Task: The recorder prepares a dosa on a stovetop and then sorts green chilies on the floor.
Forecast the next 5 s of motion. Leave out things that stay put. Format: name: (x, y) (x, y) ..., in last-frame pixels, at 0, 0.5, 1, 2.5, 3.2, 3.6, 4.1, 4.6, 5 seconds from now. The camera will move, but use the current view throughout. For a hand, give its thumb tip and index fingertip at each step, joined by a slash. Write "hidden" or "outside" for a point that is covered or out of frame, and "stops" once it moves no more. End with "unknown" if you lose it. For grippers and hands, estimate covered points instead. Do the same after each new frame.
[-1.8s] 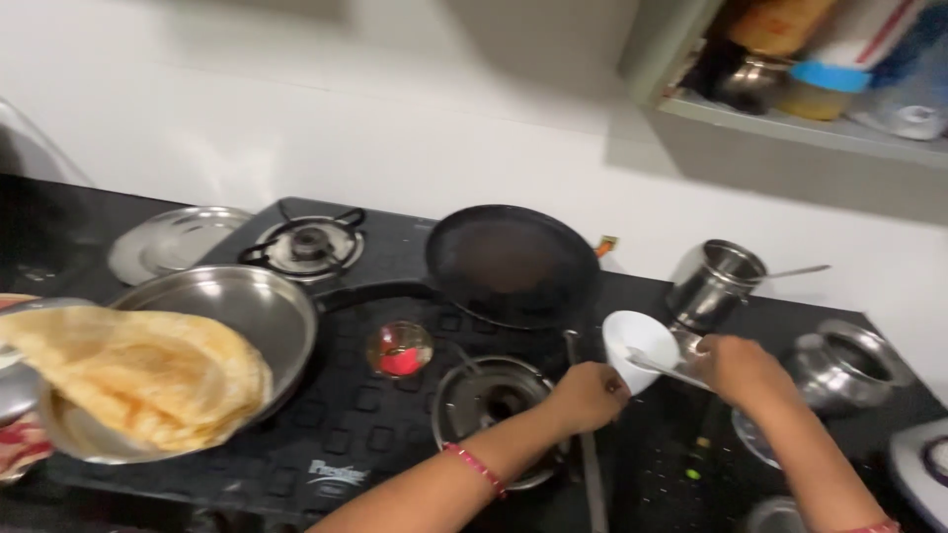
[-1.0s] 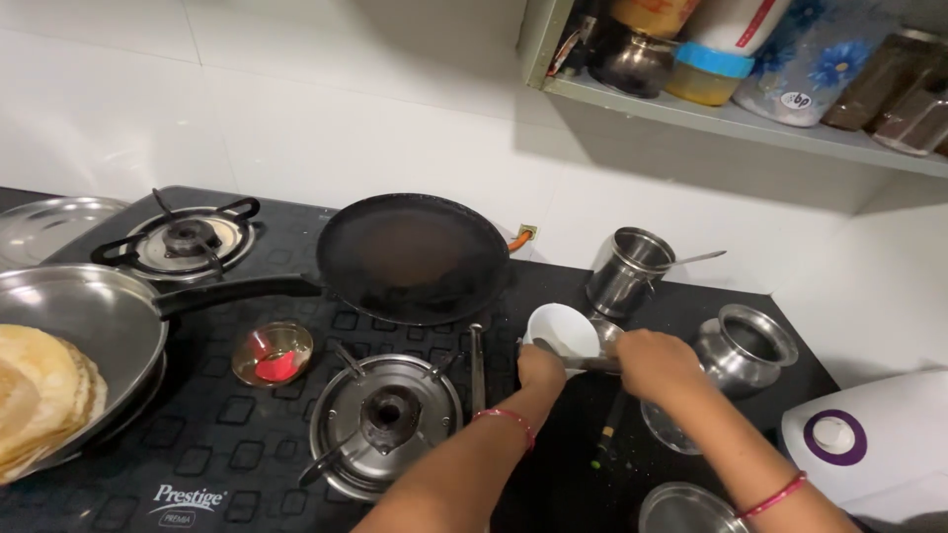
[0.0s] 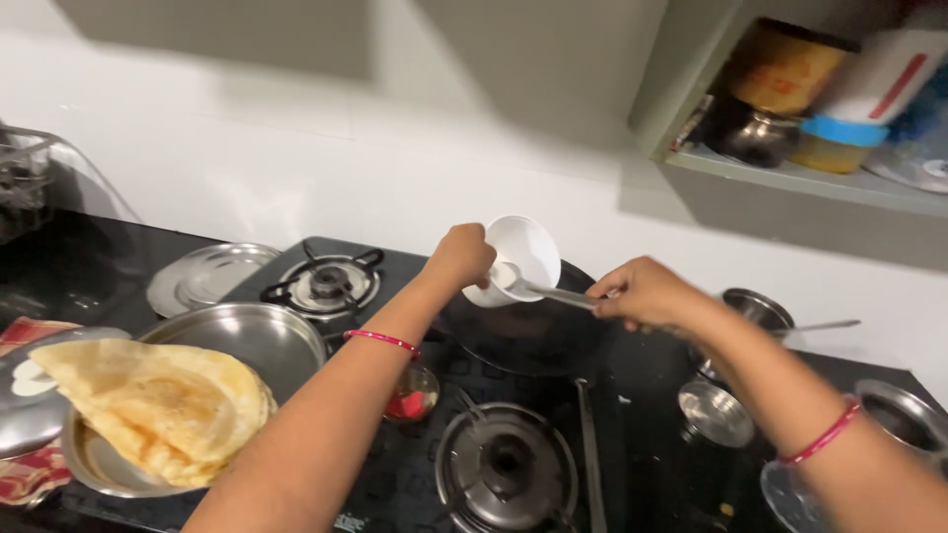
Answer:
white plastic batter container: (514, 261) (481, 253) (488, 246) (496, 246) (468, 237) (461, 240) (462, 240) (467, 238) (477, 240)
long steel ladle: (566, 296) (520, 253) (531, 277) (550, 289) (582, 303) (581, 321) (585, 311) (589, 290) (592, 283)
left hand: (484, 265)/(477, 252) (448, 255)/(440, 253) (454, 252)/(449, 243) (466, 251)/(463, 246) (439, 232)/(437, 237) (434, 243)/(433, 252) (436, 240)/(435, 250) (438, 242)/(436, 245) (447, 245)/(445, 248)
right hand: (599, 312)/(589, 302) (559, 270)/(541, 250) (556, 294)/(549, 284) (577, 311)/(572, 299) (615, 337)/(611, 326) (605, 352)/(607, 334) (611, 348)/(612, 322) (624, 329)/(627, 310) (614, 322)/(617, 317)

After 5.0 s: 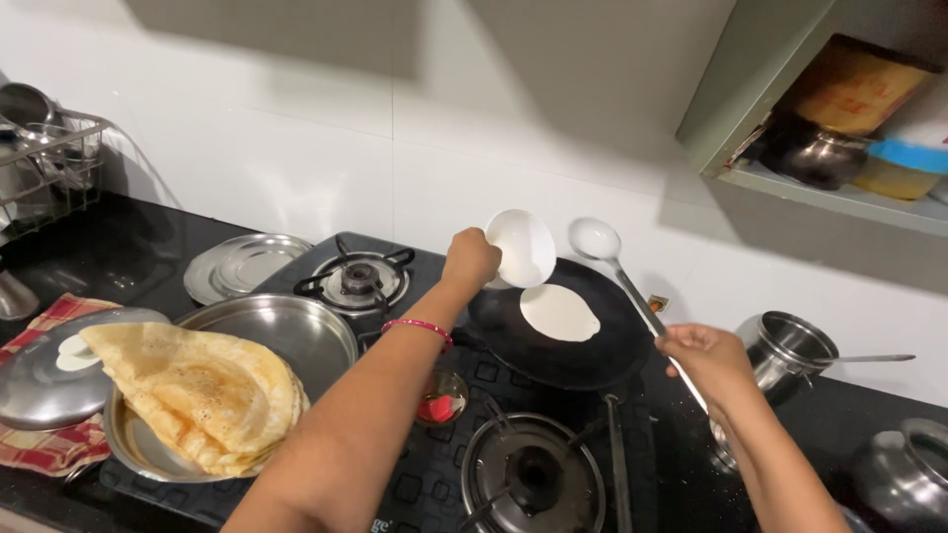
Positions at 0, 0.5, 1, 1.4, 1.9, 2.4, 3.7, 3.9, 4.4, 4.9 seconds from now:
white plastic batter container: (518, 249) (544, 265) (560, 250) (570, 248) (589, 237) (566, 250) (539, 231) (521, 230) (580, 270) (749, 427)
long steel ladle: (637, 301) (595, 273) (608, 279) (618, 313) (628, 286) (629, 274) (645, 304) (655, 297) (709, 272) (880, 397)
left hand: (488, 252)/(485, 255) (519, 269)/(517, 268) (536, 274)/(530, 269) (541, 275)/(536, 272) (558, 271)/(551, 267) (537, 251)/(533, 251) (502, 239)/(499, 244) (487, 236)/(484, 246) (539, 244)/(526, 260) (712, 394)/(697, 403)
right hand: (659, 342)/(661, 337) (624, 300)/(617, 284) (639, 307)/(632, 289) (652, 351)/(643, 324) (663, 324)/(653, 297) (670, 322)/(660, 287) (718, 367)/(690, 333) (705, 353)/(703, 343) (735, 322)/(729, 326) outside

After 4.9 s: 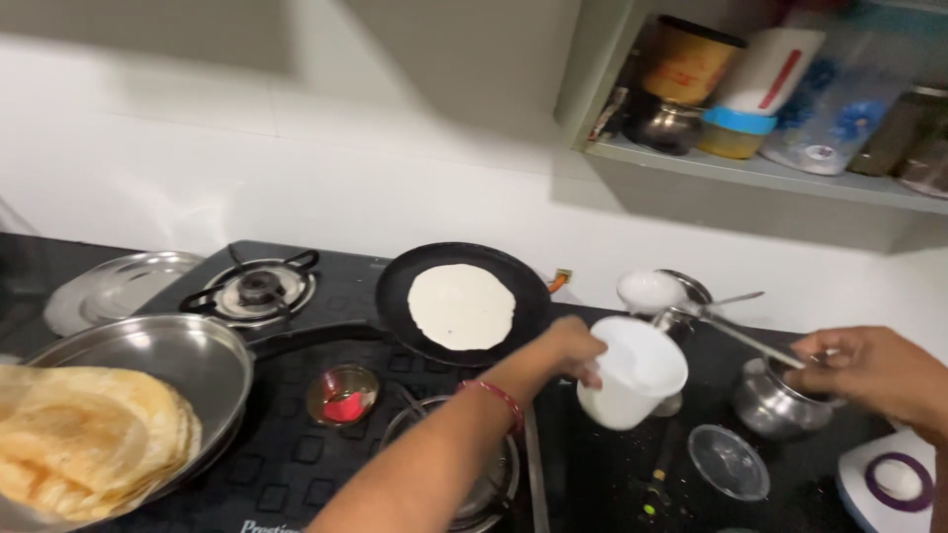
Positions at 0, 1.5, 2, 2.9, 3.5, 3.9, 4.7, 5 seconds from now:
white plastic batter container: (633, 370) (570, 413) stops
long steel ladle: (726, 326) (521, 323) (498, 294) (491, 287) (549, 318) (508, 278) (525, 340) (568, 329)
left hand: (605, 347)/(594, 358) (324, 333)/(325, 333) (323, 327)/(327, 321) (324, 334)/(330, 326) (323, 317)/(329, 309) (324, 321)/(330, 315) (323, 325)/(328, 314) (323, 328)/(330, 315)
right hand: (792, 382)/(797, 368) (548, 360)/(547, 344) (522, 323)/(523, 310) (516, 317)/(518, 304) (584, 357)/(584, 334) (529, 304)/(531, 292) (565, 379)/(560, 353) (606, 371)/(607, 346)

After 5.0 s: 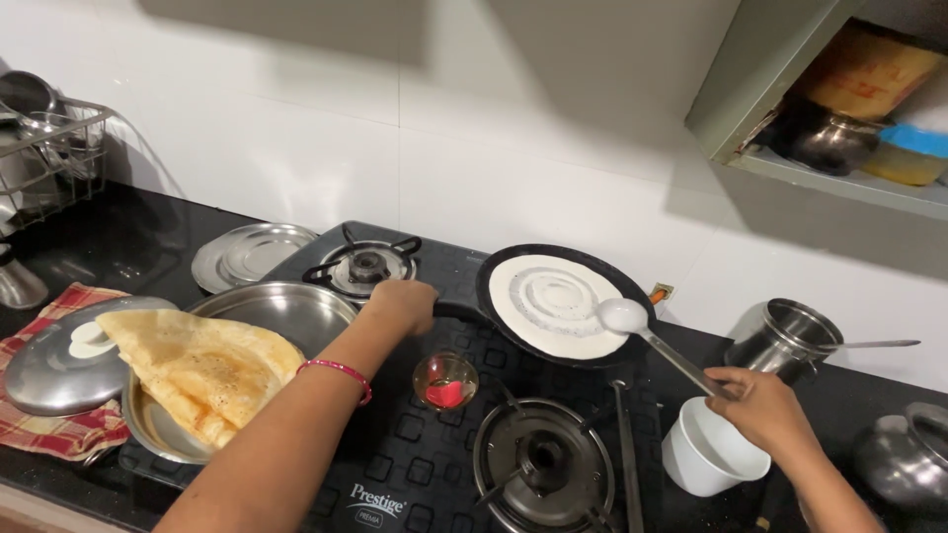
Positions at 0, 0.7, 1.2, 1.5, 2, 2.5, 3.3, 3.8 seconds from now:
long steel ladle: (667, 352) (602, 281) (549, 283) (552, 314) (634, 377) (693, 365) (600, 278) (640, 276)
left hand: (421, 317)/(427, 305) (417, 325)/(424, 317) (436, 330)/(420, 298) (458, 288)/(439, 270) (512, 287)/(501, 270) (547, 309)/(542, 296) (498, 318)/(493, 303) (506, 322)/(502, 306)
right hand: (709, 404)/(710, 377) (624, 310)/(626, 295) (581, 309)/(579, 295) (599, 344)/(591, 322) (686, 425)/(673, 387) (730, 418)/(731, 386) (620, 311)/(621, 299) (665, 335)/(667, 306)

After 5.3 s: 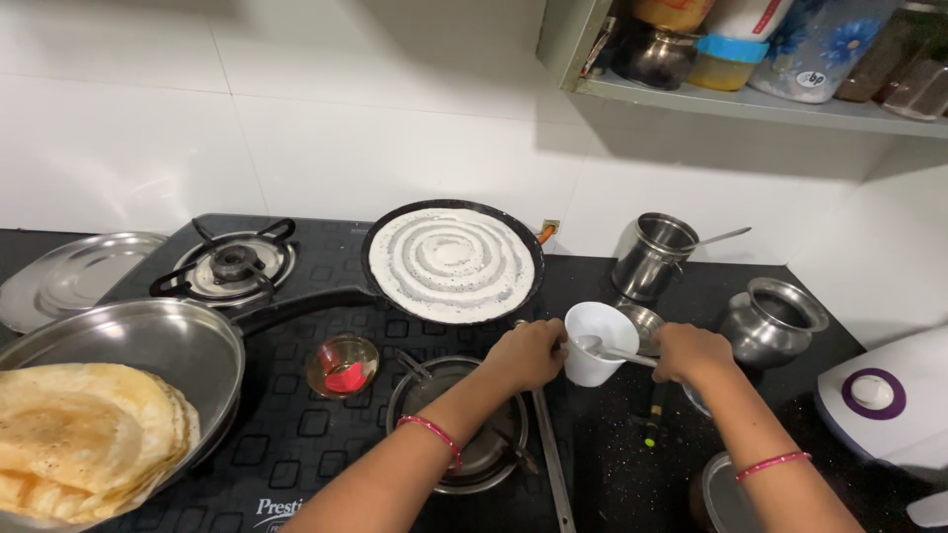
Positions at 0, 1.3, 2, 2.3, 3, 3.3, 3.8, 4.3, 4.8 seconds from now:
small glass oil bowl: (342, 366) (342, 366) (342, 366) (339, 371) (372, 328) (435, 242) (382, 278) (355, 297) (395, 279)
small red spoon: (345, 378) (345, 378) (345, 378) (348, 378) (384, 313) (445, 259) (498, 253) (403, 186) (525, 183)
left hand: (563, 353)/(560, 341) (279, 433)/(279, 434) (315, 385)/(301, 376) (322, 366)/(316, 366) (346, 321)/(344, 320) (416, 242)/(412, 244) (357, 281)/(354, 282) (334, 297)/(331, 296) (373, 281)/(370, 284)
right hand: (660, 380)/(654, 344) outside/(328, 521) outside (360, 373)/(357, 363) (398, 309)/(399, 299) (451, 247)/(448, 254) (511, 241)/(508, 236) (412, 173)/(410, 172) (534, 169)/(528, 169)

